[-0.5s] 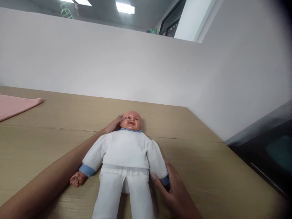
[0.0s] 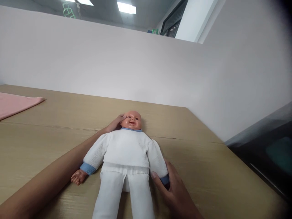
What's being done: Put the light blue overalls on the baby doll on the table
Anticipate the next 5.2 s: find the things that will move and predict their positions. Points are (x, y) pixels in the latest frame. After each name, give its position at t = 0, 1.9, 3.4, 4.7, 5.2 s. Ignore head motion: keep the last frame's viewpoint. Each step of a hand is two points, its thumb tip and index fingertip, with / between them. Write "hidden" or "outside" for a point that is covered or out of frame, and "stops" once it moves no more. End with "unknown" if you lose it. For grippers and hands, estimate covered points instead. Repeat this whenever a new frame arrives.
left hand: (128, 115)/(133, 117) outside (128, 197)/(124, 179) outside/(119, 204) outside

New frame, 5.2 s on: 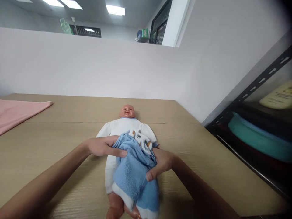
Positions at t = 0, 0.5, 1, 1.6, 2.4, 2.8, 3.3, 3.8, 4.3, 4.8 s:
light blue overalls: (136, 167) (135, 158) (136, 160) (133, 165) (130, 151) (129, 184) (127, 195) (127, 187) (127, 165) (130, 164)
left hand: (127, 155)/(130, 160) (120, 163)/(129, 160) (125, 153)/(122, 156) (125, 155)/(122, 147) (122, 142)/(121, 138) (114, 172)/(112, 164) (110, 183)/(112, 171) (110, 177)/(113, 162) (112, 165)/(113, 160) (110, 141)/(112, 141)
right hand: (148, 183)/(128, 162) (143, 149)/(135, 147) (150, 161)/(130, 155) (126, 158)/(131, 163) (130, 142)/(136, 145) (125, 177)/(135, 177) (122, 185)/(120, 170) (122, 177)/(118, 167) (126, 162)/(123, 153) (139, 155)/(134, 140)

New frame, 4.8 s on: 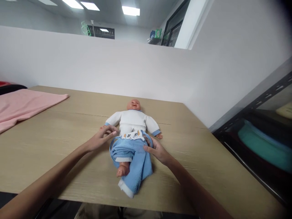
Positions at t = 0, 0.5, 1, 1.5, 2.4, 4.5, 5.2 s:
light blue overalls: (132, 155) (134, 159) (137, 156) (136, 159) (136, 150) stops
left hand: (117, 132)/(118, 133) (141, 146)/(143, 145) (139, 148)/(141, 147) (129, 162)/(135, 157) (140, 148)/(143, 148) (130, 154)/(133, 151) (140, 155)/(138, 150)
right hand: (142, 147)/(138, 135) (142, 156)/(139, 153) (146, 145)/(140, 145) (148, 167)/(143, 162) (153, 159)/(147, 157) (149, 148)/(146, 153) (141, 150)/(141, 147)

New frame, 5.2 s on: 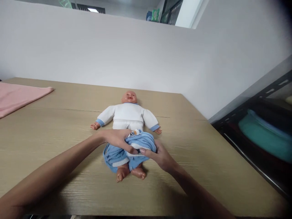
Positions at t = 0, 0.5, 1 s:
light blue overalls: (131, 151) (133, 159) (135, 170)
left hand: (136, 157)/(135, 150) (132, 162)/(138, 148) (125, 173)/(126, 163)

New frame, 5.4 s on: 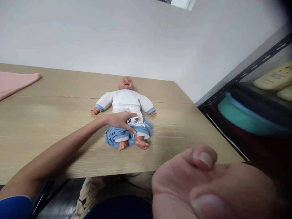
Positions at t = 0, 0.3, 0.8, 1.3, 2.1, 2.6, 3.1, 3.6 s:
light blue overalls: (129, 133) (129, 132) (129, 132) (129, 132) (129, 132) (128, 133) (129, 128) (130, 122)
left hand: (136, 133)/(138, 118) (136, 133)/(138, 117) (137, 133)/(138, 120) (137, 134)/(138, 123) (123, 119)/(121, 117) (118, 129)/(116, 128) (116, 120)/(117, 116) (120, 108)/(117, 110)

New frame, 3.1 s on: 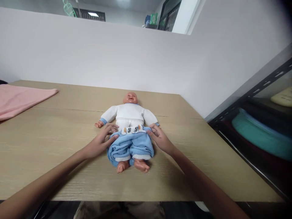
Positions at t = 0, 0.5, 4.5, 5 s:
light blue overalls: (130, 145) (132, 138) (129, 137) (130, 137)
baby doll in white clothes: (130, 119) (130, 119) (129, 127) (130, 128)
left hand: (117, 135)/(119, 131) (123, 123)/(120, 124) (114, 121)/(113, 122) unknown
right hand: (146, 131)/(147, 133) (140, 121)/(142, 123) unknown

